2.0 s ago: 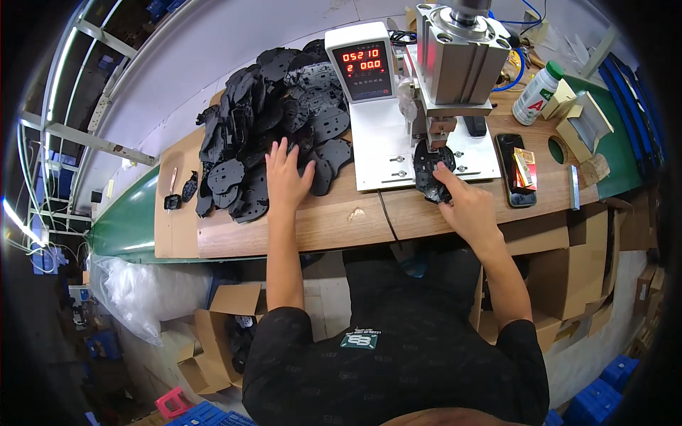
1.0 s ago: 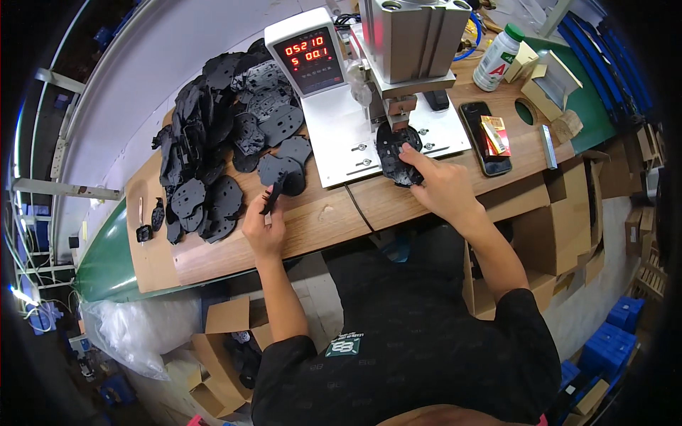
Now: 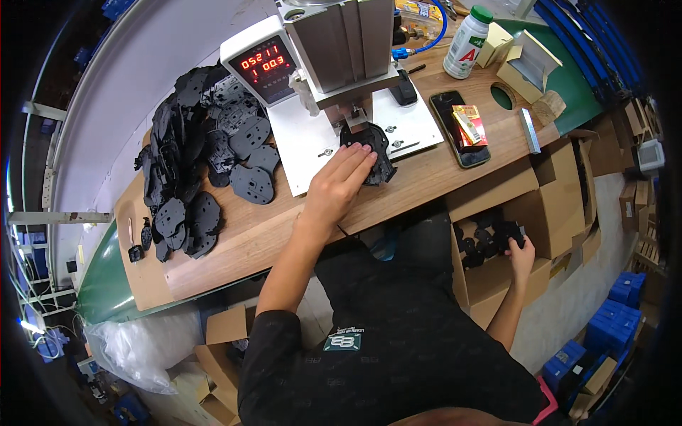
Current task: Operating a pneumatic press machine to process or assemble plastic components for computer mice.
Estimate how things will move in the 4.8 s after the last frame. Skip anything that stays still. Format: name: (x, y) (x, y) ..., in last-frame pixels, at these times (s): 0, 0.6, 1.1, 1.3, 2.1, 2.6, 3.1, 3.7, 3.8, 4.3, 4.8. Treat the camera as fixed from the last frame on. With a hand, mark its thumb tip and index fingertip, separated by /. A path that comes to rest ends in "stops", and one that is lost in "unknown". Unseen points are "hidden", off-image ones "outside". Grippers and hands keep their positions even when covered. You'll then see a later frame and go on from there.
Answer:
black plastic mouse base plate: (369, 152) (365, 154) (369, 152) (368, 153) (368, 152) (422, 162) (515, 236) hidden hidden hidden hidden
black plastic mouse base plate: (253, 185) (253, 185) (253, 185) (250, 183) (285, 219) (339, 188) (367, 155) (366, 158) (363, 159) (365, 156) (364, 153)
black plastic mouse base plate: (263, 161) (263, 161) (263, 161) (263, 161) (263, 161) (263, 161) (263, 161) (263, 161) (263, 161) (261, 167) (270, 194)
black plastic mouse base plate: (221, 152) (221, 152) (221, 152) (221, 152) (221, 152) (221, 152) (221, 152) (221, 152) (221, 152) (221, 152) (225, 188)
left hand: (362, 173)/(374, 156) (353, 170)/(367, 155) (261, 166)/(247, 167) (254, 176)/(225, 185) (288, 232)/(287, 220) (331, 202)/(342, 184) (362, 174)/(375, 157) (355, 176)/(371, 159) (354, 175)/(369, 157) (275, 170)/(259, 151) (287, 196)/(250, 173)
right hand: (509, 238)/(511, 235) (398, 192)/(391, 159) (387, 183)/(376, 155) (387, 182)/(376, 154) (388, 181)/(375, 154) (430, 178)/(424, 159) (513, 241)/(519, 233) (400, 188)/(395, 162) (383, 190)/(371, 160) (390, 180)/(374, 153) (390, 179)/(374, 150)

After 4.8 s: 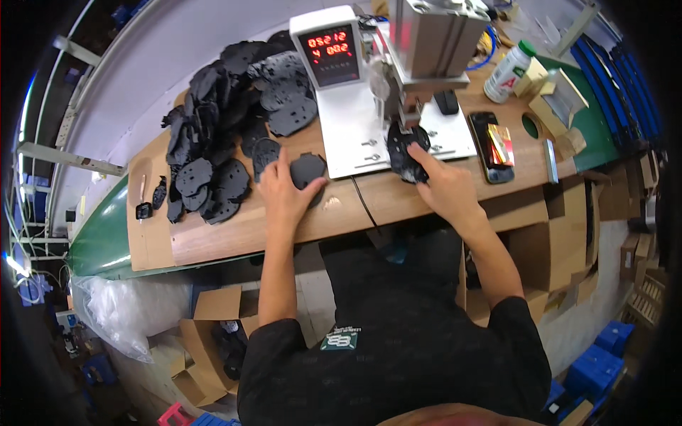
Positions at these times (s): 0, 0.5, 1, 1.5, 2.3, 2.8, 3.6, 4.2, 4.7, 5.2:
black plastic mouse base plate: (408, 152) (407, 158) (432, 158) (524, 262) hidden hidden hidden hidden hidden hidden
black plastic mouse base plate: (308, 175) (305, 191) (379, 186) (423, 152) (414, 160) (403, 156) (410, 155) (538, 245) hidden hidden
black plastic mouse base plate: (265, 159) (269, 167) (269, 167) (269, 167) (269, 167) (302, 195) (295, 222) (407, 154) (402, 157) (409, 155)
left hand: (318, 183)/(287, 153) (304, 195)/(295, 187) (350, 203)/(361, 197) (386, 176)/(402, 166) (351, 173)/(354, 154) (305, 228)/(298, 208) (304, 239)/(297, 228) (394, 168)/(407, 159) (389, 176)/(406, 165) (371, 176)/(380, 164)
right hand: (422, 184)/(414, 153) (418, 189)/(412, 157) (438, 174)/(438, 151) (521, 259)/(527, 258) (421, 183)/(410, 159) (426, 184)/(413, 160) (422, 184)/(413, 161) (529, 250)/(533, 246) (440, 202)/(442, 171) (426, 175)/(414, 151)

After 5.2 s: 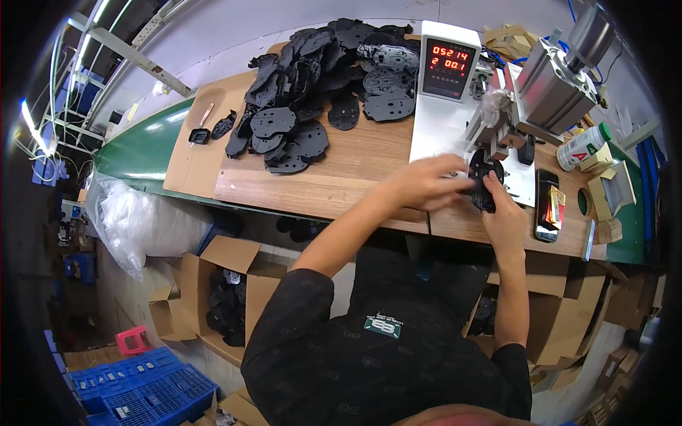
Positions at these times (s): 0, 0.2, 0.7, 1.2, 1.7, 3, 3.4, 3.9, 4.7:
black plastic mouse base plate: (485, 180) (485, 182) (481, 181) (479, 181) (520, 265) hidden hidden hidden hidden
black plastic mouse base plate: (273, 121) (273, 121) (282, 114) (339, 162) (462, 191) (486, 184) (483, 182) (484, 182) (494, 190)
black plastic mouse base plate: (343, 112) (343, 112) (343, 112) (343, 112) (343, 112) (343, 112) (346, 113) (349, 166) (425, 202)
left hand: (444, 185)/(458, 177) (332, 124)/(335, 106) (281, 128)/(281, 95) (331, 169)/(327, 158) (441, 194)/(461, 197) (455, 192)/(478, 185) (369, 141)/(360, 119) (353, 185)/(354, 170) (409, 212)/(419, 209)
right hand: (488, 204)/(487, 179) (488, 208)/(488, 180) (482, 207)/(482, 182) (479, 209)/(480, 184) (513, 276)/(521, 263) (475, 215)/(486, 188) (483, 212)/(486, 188) (486, 214)/(488, 190) (494, 217)/(501, 194)

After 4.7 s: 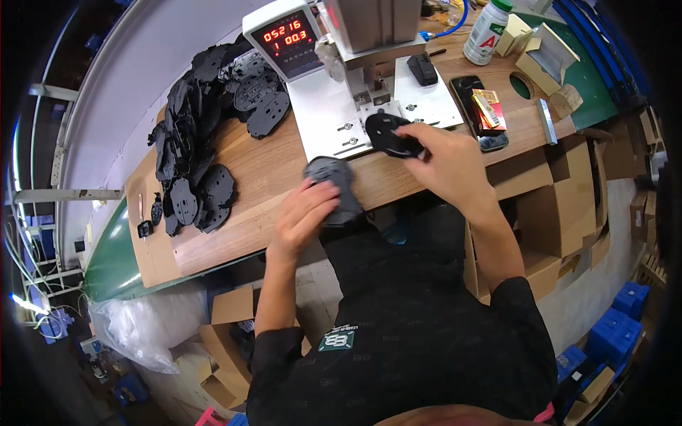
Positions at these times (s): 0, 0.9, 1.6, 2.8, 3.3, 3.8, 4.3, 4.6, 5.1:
black plastic mouse base plate: (331, 191) (388, 131) (379, 135) (381, 134) (495, 201) hidden hidden hidden hidden
black plastic mouse base plate: (183, 201) (183, 201) (183, 201) (290, 196) (390, 146) (380, 133) (378, 133) (391, 129) (388, 132)
left hand: (327, 207)/(332, 199) (370, 150)/(382, 141) (259, 155)/(248, 142) (290, 206)/(281, 197) (377, 163)/(389, 152) (364, 155)/(382, 140) (364, 156)/(380, 138) (361, 168)/(372, 147) (196, 241)/(192, 206)
right hand: (415, 162)/(407, 136) (462, 187)/(466, 160) (413, 152)/(397, 128) (405, 158)/(393, 135) (495, 208)/(498, 200) (489, 204)/(494, 189) (397, 164)/(384, 134) (413, 152)/(394, 128) (411, 150)/(393, 128)

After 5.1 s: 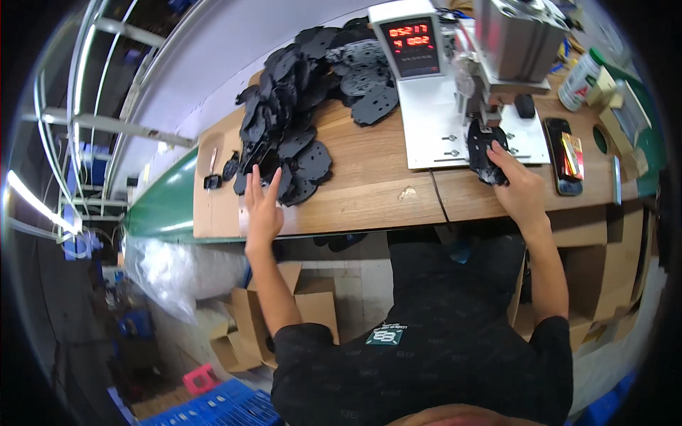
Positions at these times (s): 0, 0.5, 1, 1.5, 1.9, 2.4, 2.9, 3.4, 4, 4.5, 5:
black plastic mouse base plate: (488, 152) (487, 152) (504, 163) (556, 278) hidden hidden hidden hidden hidden hidden hidden
black plastic mouse base plate: hidden (291, 167) (418, 153) (482, 148) (482, 150) (482, 150) (481, 150) (481, 151) (498, 161) (551, 277) hidden
black plastic mouse base plate: hidden hidden hidden (387, 139) (387, 139) (387, 139) (379, 131) (384, 144) (430, 144) (498, 150) (491, 151)
left hand: (271, 203)/(278, 168) (292, 179)/(292, 156) (402, 160)/(404, 158) (466, 162)/(475, 159) (465, 167)/(476, 161) (458, 172)/(471, 160) (384, 141)/(358, 124) (390, 151)/(366, 139) (410, 152)/(404, 149) (471, 164)/(475, 160) (461, 162)/(469, 159)
right hand: (503, 175)/(495, 150) (492, 176)/(488, 153) (510, 182)/(506, 161) (550, 287)/(558, 274) (525, 221)/(532, 191) (487, 185)/(485, 157) (490, 184)/(487, 157) (489, 185)/(485, 157) (508, 185)/(505, 161) (548, 279)/(549, 273) (537, 226)/(542, 207)

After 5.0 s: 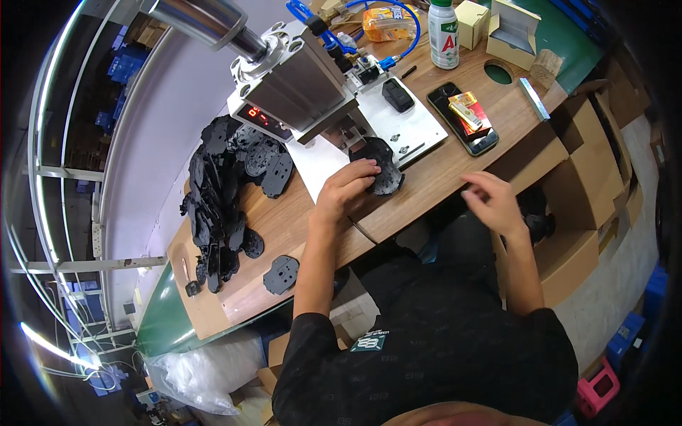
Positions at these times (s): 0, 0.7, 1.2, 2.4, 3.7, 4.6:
black plastic mouse base plate: (281, 274) (281, 274) (281, 274) (285, 275) (327, 253) (379, 160)
left hand: (366, 186)/(368, 181) (373, 191)/(373, 183) (391, 182)/(391, 172) (284, 271)/(265, 282) (331, 263)/(334, 248) (376, 177)/(384, 158)
right hand: (469, 197)/(465, 177) (405, 194)/(387, 170) (423, 179)/(397, 146) (423, 162)/(400, 141) (403, 176)/(384, 157) (541, 217)/(546, 204)

